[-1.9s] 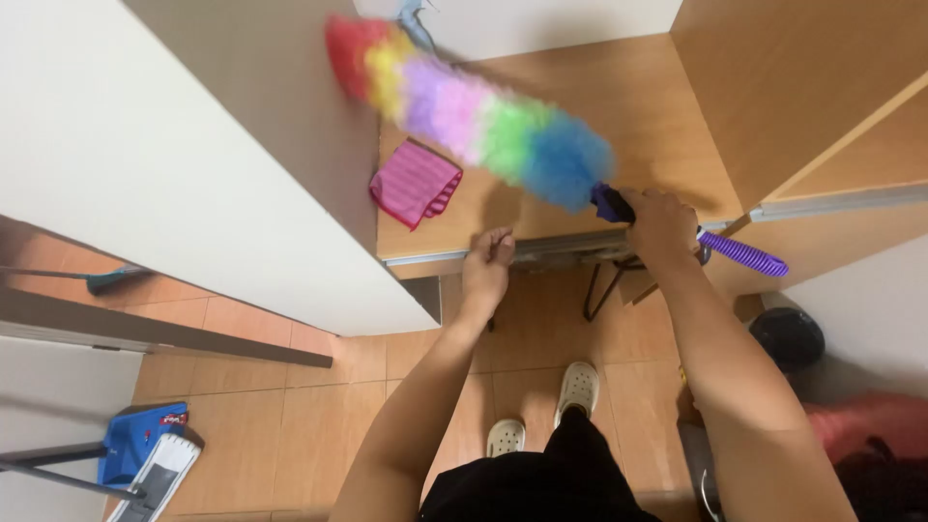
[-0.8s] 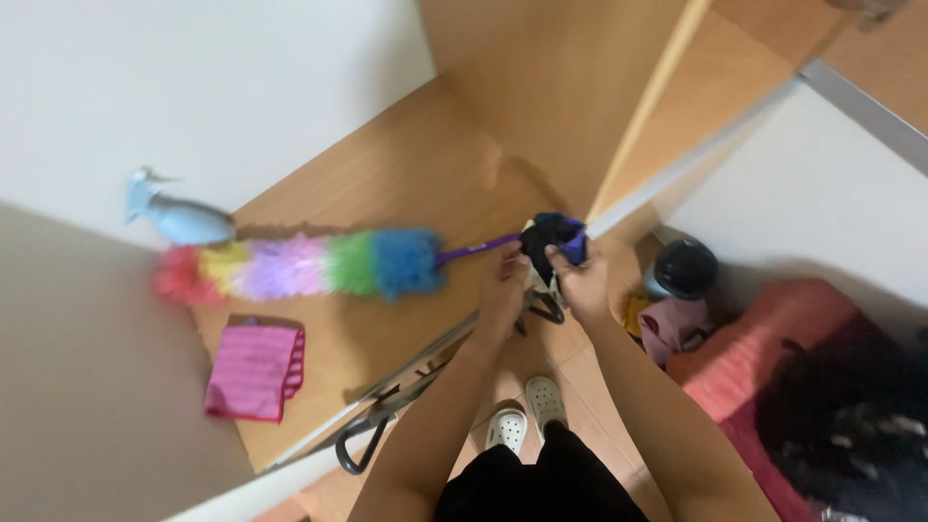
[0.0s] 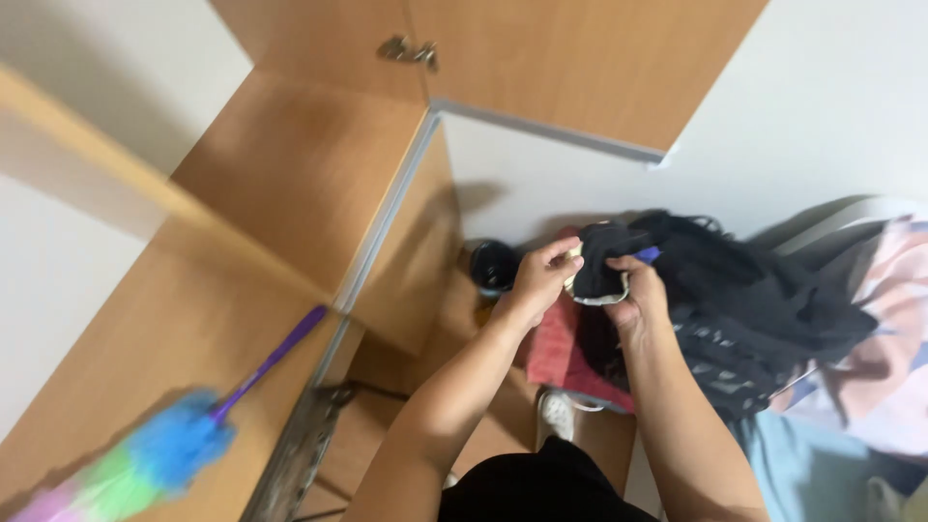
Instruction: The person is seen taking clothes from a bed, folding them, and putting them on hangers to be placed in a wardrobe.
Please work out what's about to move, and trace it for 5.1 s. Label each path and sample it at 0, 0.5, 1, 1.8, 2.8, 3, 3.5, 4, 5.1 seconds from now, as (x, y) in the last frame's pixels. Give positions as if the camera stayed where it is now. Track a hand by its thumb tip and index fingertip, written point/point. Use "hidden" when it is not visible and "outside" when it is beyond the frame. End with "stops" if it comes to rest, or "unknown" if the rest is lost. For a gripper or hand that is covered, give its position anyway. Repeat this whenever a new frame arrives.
small black and purple cloth bundle: (606, 261) (776, 79) (869, 189) (738, 317) (739, 323) (754, 319) (755, 293) (709, 305) (549, 423)
plain black bag: (768, 290) (768, 290) (768, 290) (729, 268) (752, 246) (756, 244) (695, 189) (527, 256) (488, 424)
left hand: (581, 261)/(580, 242) (635, 187)/(631, 177) (731, 312)/(766, 242) (722, 245)/(713, 212) (738, 201)/(721, 174) (741, 199)/(724, 186) (669, 177)/(649, 182) (547, 288)/(521, 292) (512, 489)/(464, 461)
right hand: (609, 257)/(601, 238) (763, 88)/(793, 56) (854, 192)/(873, 177) (729, 333)/(750, 302) (729, 333)/(759, 304) (757, 323)/(771, 302) (750, 300)/(770, 274) (699, 307)/(708, 265) (541, 425)/(529, 416)

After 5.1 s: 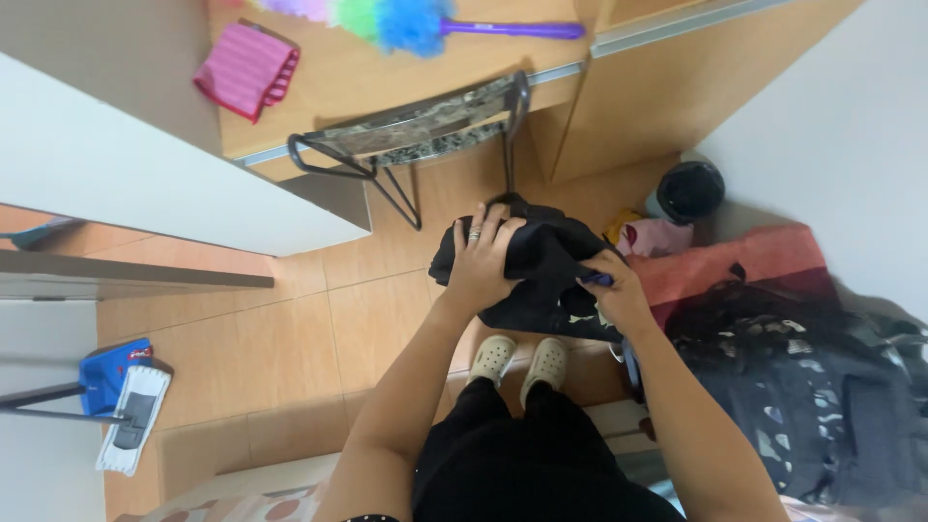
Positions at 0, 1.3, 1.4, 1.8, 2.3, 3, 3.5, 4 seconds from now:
small black and purple cloth bundle: (584, 290) (600, 102) (612, 125) (671, 185) (719, 218) (747, 207) (750, 216) (770, 220)
plain black bag: (529, 268) (556, 175) (555, 177) (566, 186) (607, 174) (668, 88) (655, 64) (636, 82)
lower wooden cabinet door: (682, 87) (714, 74) (714, 79) (747, 104) (745, 139) (752, 136) (746, 145) (754, 151)
left hand: (520, 278)/(521, 220) (544, 173)/(534, 127) (544, 173)/(530, 129) (554, 189)/(540, 144) (582, 164)/(561, 148) (620, 125)/(624, 122) (630, 98)/(629, 87) (626, 110)/(625, 104)
right hand: (578, 284)/(579, 270) (619, 60)/(619, 64) (630, 82)/(631, 85) (675, 146)/(676, 153) (719, 186)/(722, 191) (729, 193)/(738, 204) (728, 205)/(747, 218) (743, 211)/(751, 203)

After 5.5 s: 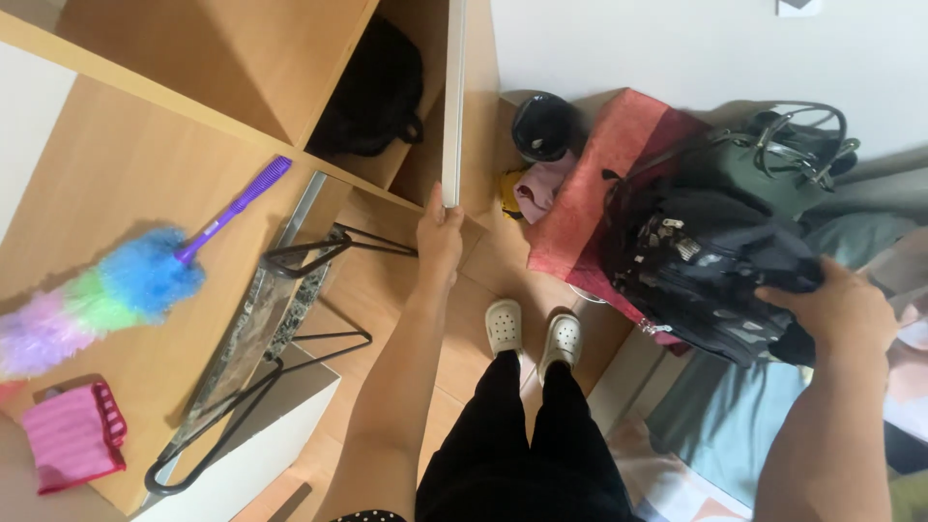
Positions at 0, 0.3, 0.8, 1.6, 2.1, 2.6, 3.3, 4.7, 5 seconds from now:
small black and purple cloth bundle: (795, 342) (784, 333) (765, 317) (792, 289) (714, 292) (721, 280) (855, 249) (835, 263) outside
lower wooden cabinet door: (470, 101) (487, 106) (517, 96) (507, 69) (469, 76) (428, 71) (449, 70) stops
black patterned backpack: (710, 273) (703, 271) (682, 284) (644, 261) (635, 265) (639, 264) (702, 251) (692, 249) (669, 238)
green handbag: (768, 167) (768, 167) (768, 167) (768, 167) (768, 167) (768, 167) (768, 167) (820, 202) (872, 232)
left hand: (459, 209)/(438, 186) (503, 212)/(476, 185) (574, 203)/(543, 166) (583, 217)/(528, 167) (492, 201)/(440, 160) (411, 175)/(353, 141) (714, 262)/(750, 203) (675, 242)/(696, 228) (629, 249)/(654, 239)
right hand: (757, 300)/(817, 272) (737, 297)/(789, 280) (763, 317)/(773, 292) (697, 245)/(733, 207) (712, 271)/(747, 221) (743, 255)/(747, 227) (787, 215)/(792, 169) (844, 227)/(866, 231) outside

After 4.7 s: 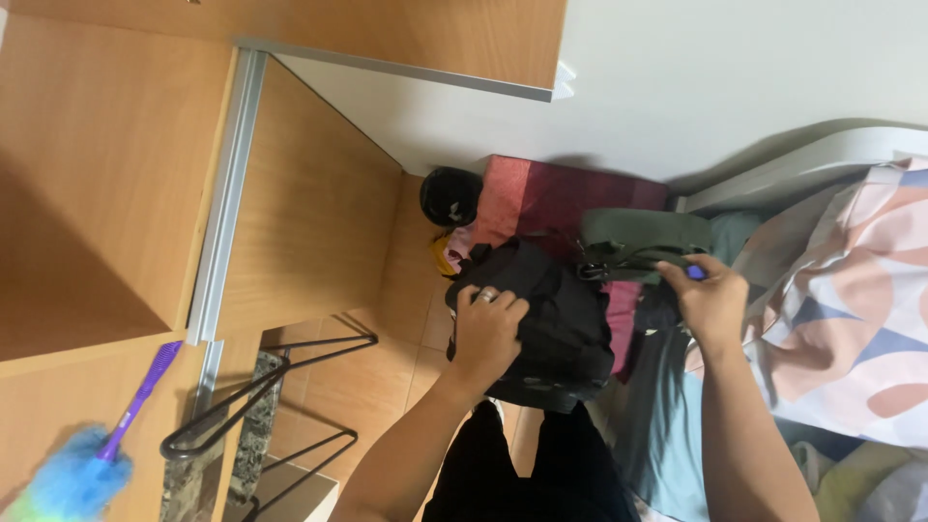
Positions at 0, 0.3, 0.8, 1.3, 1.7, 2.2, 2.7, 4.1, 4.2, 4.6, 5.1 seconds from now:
small black and purple cloth bundle: (670, 297) (728, 343) (749, 509) (686, 504) (666, 429) (616, 389) (469, 369) (259, 369) (263, 370) (225, 431) (23, 446)
black patterned backpack: (534, 326) (495, 333) (499, 350) (669, 253) (669, 223) (655, 235) (545, 263) stops
green handbag: (642, 244) (666, 278) (694, 417) (652, 418) (649, 349) (595, 343) (410, 345) (72, 498) outside outside outside
left hand: (514, 326)/(522, 312) (462, 354)/(475, 344) (468, 301)/(486, 274) (650, 204)/(673, 171) (665, 152)/(697, 147) (614, 216)/(632, 150) (377, 350)/(377, 313) (6, 508)/(35, 497) outside outside outside
right hand: (663, 265)/(687, 261) (735, 296)/(747, 304) (753, 442)/(778, 446) (663, 455)/(685, 441) (645, 393)/(663, 381) (586, 364)/(597, 347) (436, 350)/(444, 335) (213, 348)/(192, 316) (209, 354)/(196, 324) (184, 458)/(170, 431) outside

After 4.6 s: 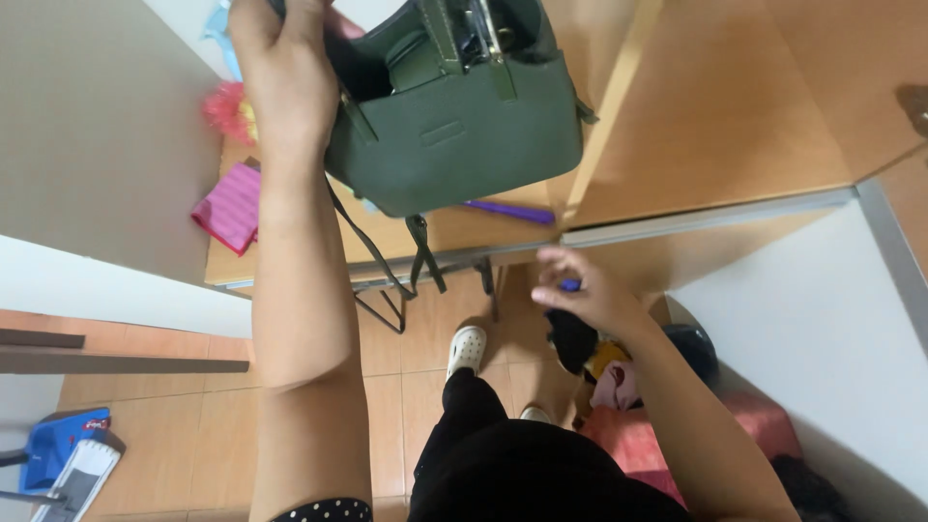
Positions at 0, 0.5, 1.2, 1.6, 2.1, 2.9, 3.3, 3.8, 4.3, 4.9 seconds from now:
small black and purple cloth bundle: (570, 328) (500, 165) (492, 171) (503, 173) (597, 286) (766, 464) (705, 426) (633, 371) (632, 394) (626, 399)
lower wooden cabinet door: (696, 249) (696, 249) (696, 249) (696, 249) (696, 249) (683, 236) (674, 248) stops
green handbag: (450, 123) (460, 59) (502, 64) (497, 56) (497, 65) stops
folded pink and yellow clothes: (612, 380) (612, 380) (612, 380) (612, 380) (612, 380) (612, 380) (612, 380) (612, 380) (634, 378) (639, 348)
left hand: outside outside (485, 59)/(471, 38) (496, 109)/(487, 111) (593, 270)/(599, 265) (630, 264)/(649, 230) (637, 362)/(634, 346) (640, 367)/(635, 364) (624, 369)/(616, 358) (624, 351)/(621, 340)
right hand: (538, 303)/(537, 270) (478, 129)/(526, 73) (484, 118)/(536, 99) (503, 135)/(535, 112) (598, 271)/(608, 254) (763, 469)/(783, 478) (701, 437)/(711, 442) (629, 372)/(639, 377) (614, 389)/(625, 393) (634, 411)/(633, 405)

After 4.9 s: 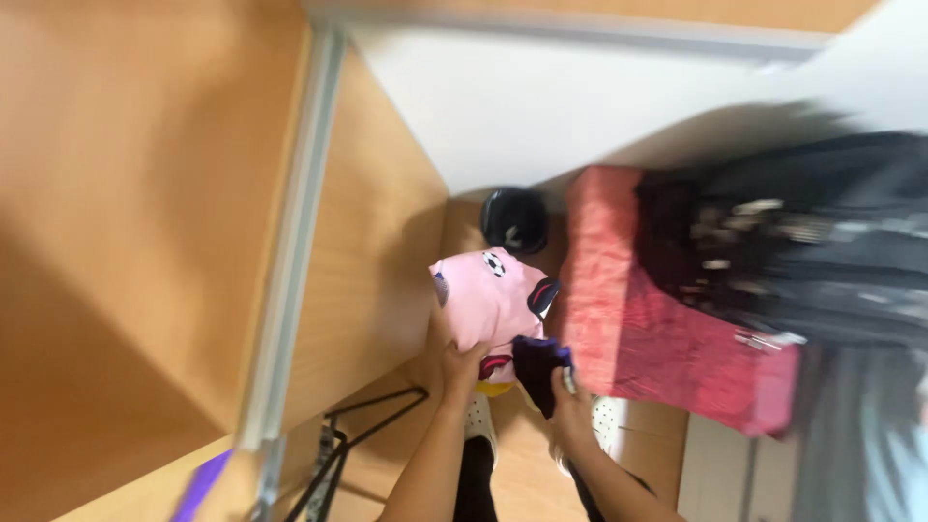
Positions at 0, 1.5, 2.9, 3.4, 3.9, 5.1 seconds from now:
small black and purple cloth bundle: (541, 370) outside outside outside outside outside
left hand: (486, 342)/(474, 334) outside outside outside outside outside

